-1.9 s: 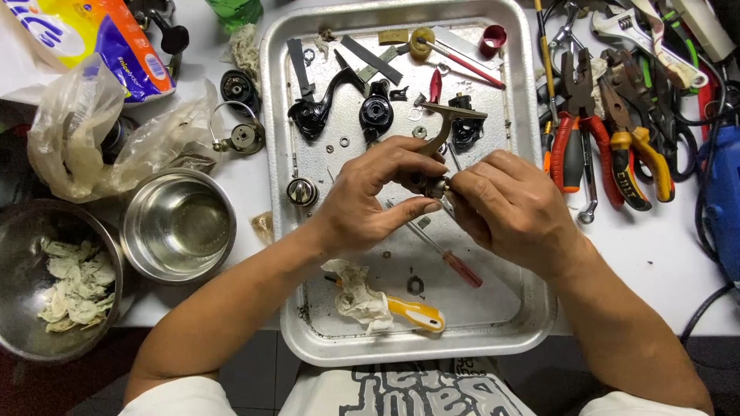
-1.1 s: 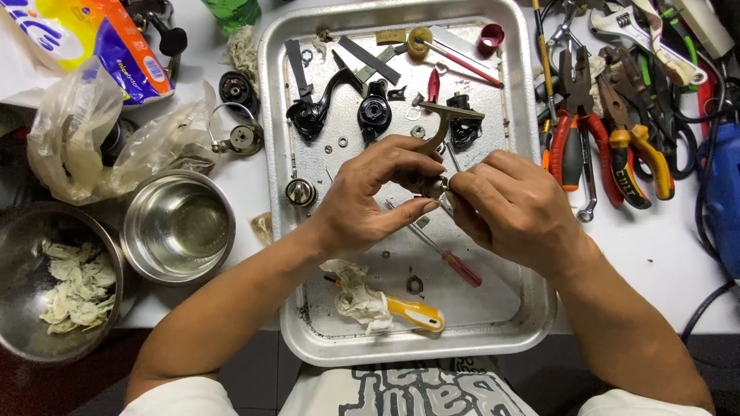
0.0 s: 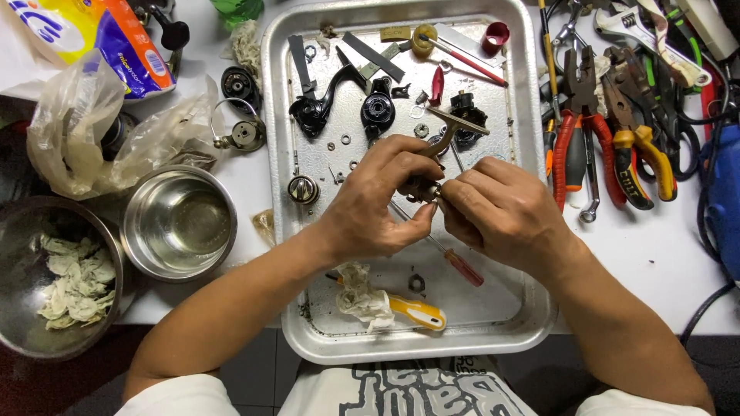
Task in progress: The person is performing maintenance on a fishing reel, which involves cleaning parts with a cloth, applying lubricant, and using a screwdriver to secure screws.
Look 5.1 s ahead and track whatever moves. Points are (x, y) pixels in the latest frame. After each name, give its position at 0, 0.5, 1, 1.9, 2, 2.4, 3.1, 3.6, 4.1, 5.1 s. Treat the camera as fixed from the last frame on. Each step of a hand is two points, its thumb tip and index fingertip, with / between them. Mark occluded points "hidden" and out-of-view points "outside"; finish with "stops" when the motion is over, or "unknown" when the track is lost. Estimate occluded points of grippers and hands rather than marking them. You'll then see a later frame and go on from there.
left hand: (433, 202)/(441, 173) (427, 202)/(441, 180) (425, 194)/(442, 180) (426, 196)/(438, 181) (423, 193)/(438, 180) (422, 194)/(433, 174) (421, 191)/(431, 173) (427, 205)/(440, 181) (423, 193)/(432, 167) (429, 199)/(439, 172)
right hand: (451, 192)/(442, 194) (436, 200)/(436, 200) (439, 192)/(430, 208) (439, 197)/(437, 207) (442, 193)/(440, 214) (446, 193)/(442, 189) (438, 198)/(435, 194) (457, 197)/(444, 194) (436, 194)/(436, 188) (440, 195)/(445, 187)

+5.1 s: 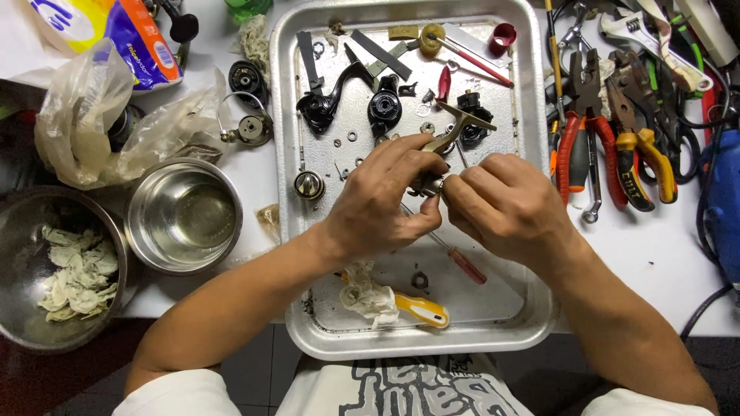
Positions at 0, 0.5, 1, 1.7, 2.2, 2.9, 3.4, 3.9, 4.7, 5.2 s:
right hand: (446, 191)/(451, 183) (444, 190)/(443, 179) (451, 186)/(445, 199) (447, 189)/(445, 201) (442, 185)/(441, 186) (449, 188)/(447, 206) (451, 182)/(444, 191) (455, 179)/(443, 194) (439, 184)/(439, 185) (453, 187)/(442, 206)

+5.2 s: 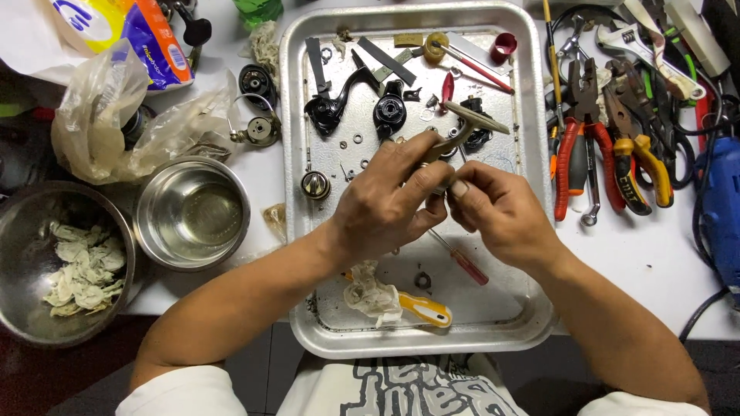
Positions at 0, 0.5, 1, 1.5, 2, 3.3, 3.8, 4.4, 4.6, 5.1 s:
bronze fishing reel body: (439, 153) (441, 153) (426, 155) (431, 162) (393, 126) (427, 170) (427, 190) (412, 171) (425, 182) (424, 172)
crumpled white tissue: (372, 295) (372, 295) (372, 295) (372, 295) (347, 292) (437, 179) (437, 187) (458, 188) (445, 200) (443, 189)
left hand: (433, 185)/(447, 170) (432, 188)/(448, 171) (424, 192)/(434, 154) (429, 193)/(441, 165) (382, 128)/(406, 107) (439, 200)/(453, 145) (427, 213)/(447, 134) (439, 197)/(454, 150) (452, 211)/(450, 176) (443, 192)/(432, 207)
right hand: (458, 187)/(446, 206) (458, 183)/(449, 198) (461, 175)/(452, 181) (448, 187)/(439, 192) (364, 309)/(353, 267) (436, 198)/(435, 191) (446, 194)/(427, 180) (464, 168)/(462, 168) (468, 174)/(449, 178) (430, 204)/(456, 191)

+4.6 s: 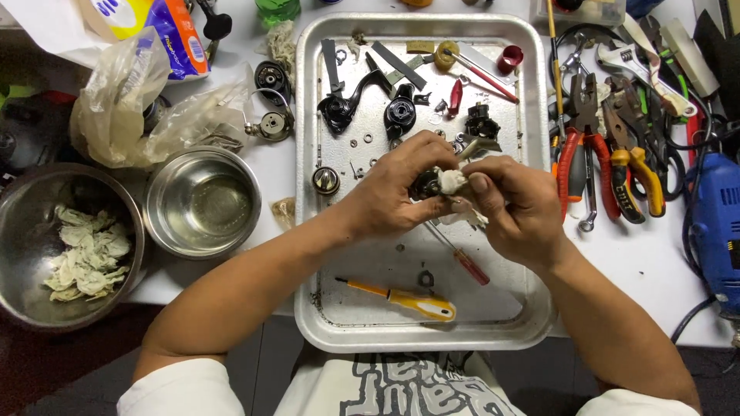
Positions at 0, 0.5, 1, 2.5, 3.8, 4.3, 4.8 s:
bronze fishing reel body: (437, 177) (438, 166) (422, 164) (403, 128) (323, 84) (305, 81) (378, 118)
crumpled white tissue: (458, 194) (454, 184) (512, 163) (351, 247) stops
left hand: (462, 205)/(461, 172) (457, 185)/(444, 201) (442, 188)/(442, 158) (400, 122)/(426, 116) (339, 74)/(324, 72) (287, 58)/(310, 58) (375, 109)/(370, 87)
right hand: (480, 170)/(460, 174) (441, 200)/(465, 189) (510, 167)/(530, 182) (532, 125)/(525, 121) (527, 116)/(523, 107) (505, 128)/(504, 120) (503, 137)/(491, 108)

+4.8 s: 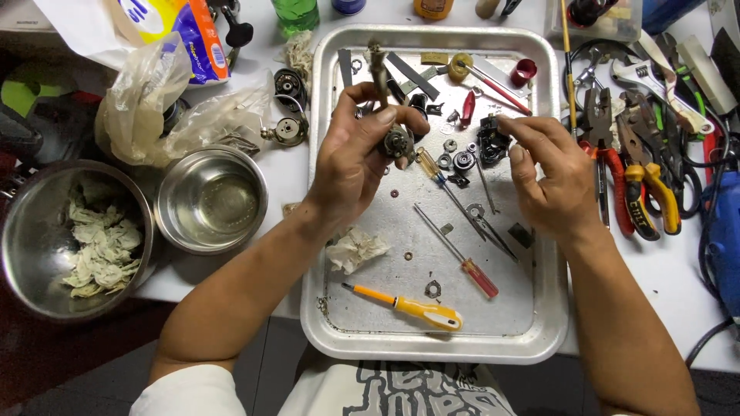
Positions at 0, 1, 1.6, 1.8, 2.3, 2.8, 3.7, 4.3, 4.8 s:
bronze fishing reel body: (391, 125) (381, 136) (383, 136) (384, 139) (434, 186) (424, 183) (416, 179) (420, 180) (429, 185)
flat round metal washer: (475, 211) (475, 211) (475, 211) (475, 211) (464, 203) (459, 199) (450, 192) (461, 188) (471, 213)
left hand: (389, 116)/(385, 95) (385, 103)/(400, 101) (391, 109)/(399, 106) (392, 111)/(402, 105) (459, 209)/(461, 199) (456, 198)/(447, 199) (450, 178)/(448, 188) (452, 176)/(455, 189) (438, 174)/(452, 175)
right hand: (515, 148)/(504, 119) (497, 185)/(499, 166) (476, 221)/(481, 197) (478, 226)/(480, 203) (471, 207)/(477, 199) (495, 183)/(504, 177) (447, 207)/(468, 182) (454, 197)/(472, 174) (459, 227)/(482, 199)

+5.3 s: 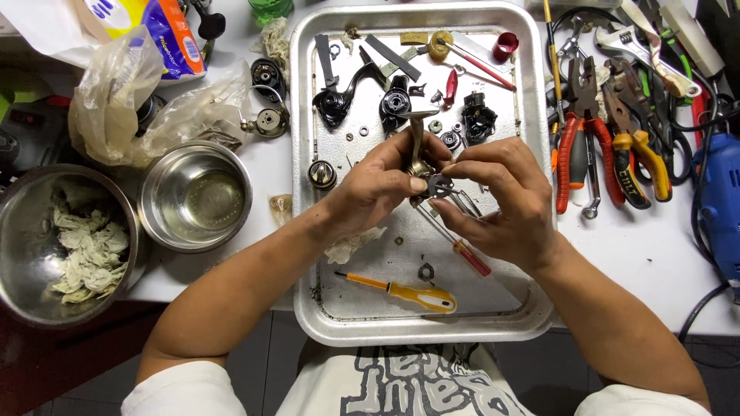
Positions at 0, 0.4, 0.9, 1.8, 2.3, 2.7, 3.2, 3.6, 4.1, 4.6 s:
bronze fishing reel body: (419, 165) (422, 164) (422, 172) (431, 183) (429, 177) (427, 175) (428, 179) (426, 176) (421, 166) (388, 135)
flat round metal washer: (439, 185) (441, 183) (438, 194) (435, 210) (442, 202) (434, 196) (432, 203) (435, 199) (464, 190) (507, 174)
left hand: (420, 189)/(442, 151) (428, 192)/(444, 149) (428, 204)/(443, 155) (420, 204)/(457, 164) (428, 214)/(448, 158) (431, 208)/(457, 147) (416, 204)/(450, 154) (421, 204)/(454, 146) (427, 191)/(449, 138) (389, 139)/(397, 91)
right hand: (430, 200)/(450, 169) (431, 199)/(449, 169) (429, 212)/(437, 174) (440, 215)/(429, 193) (438, 223)/(440, 170) (433, 212)/(440, 174) (433, 216)/(431, 180) (437, 209)/(442, 181) (483, 194)/(480, 179) (502, 175)/(504, 162)

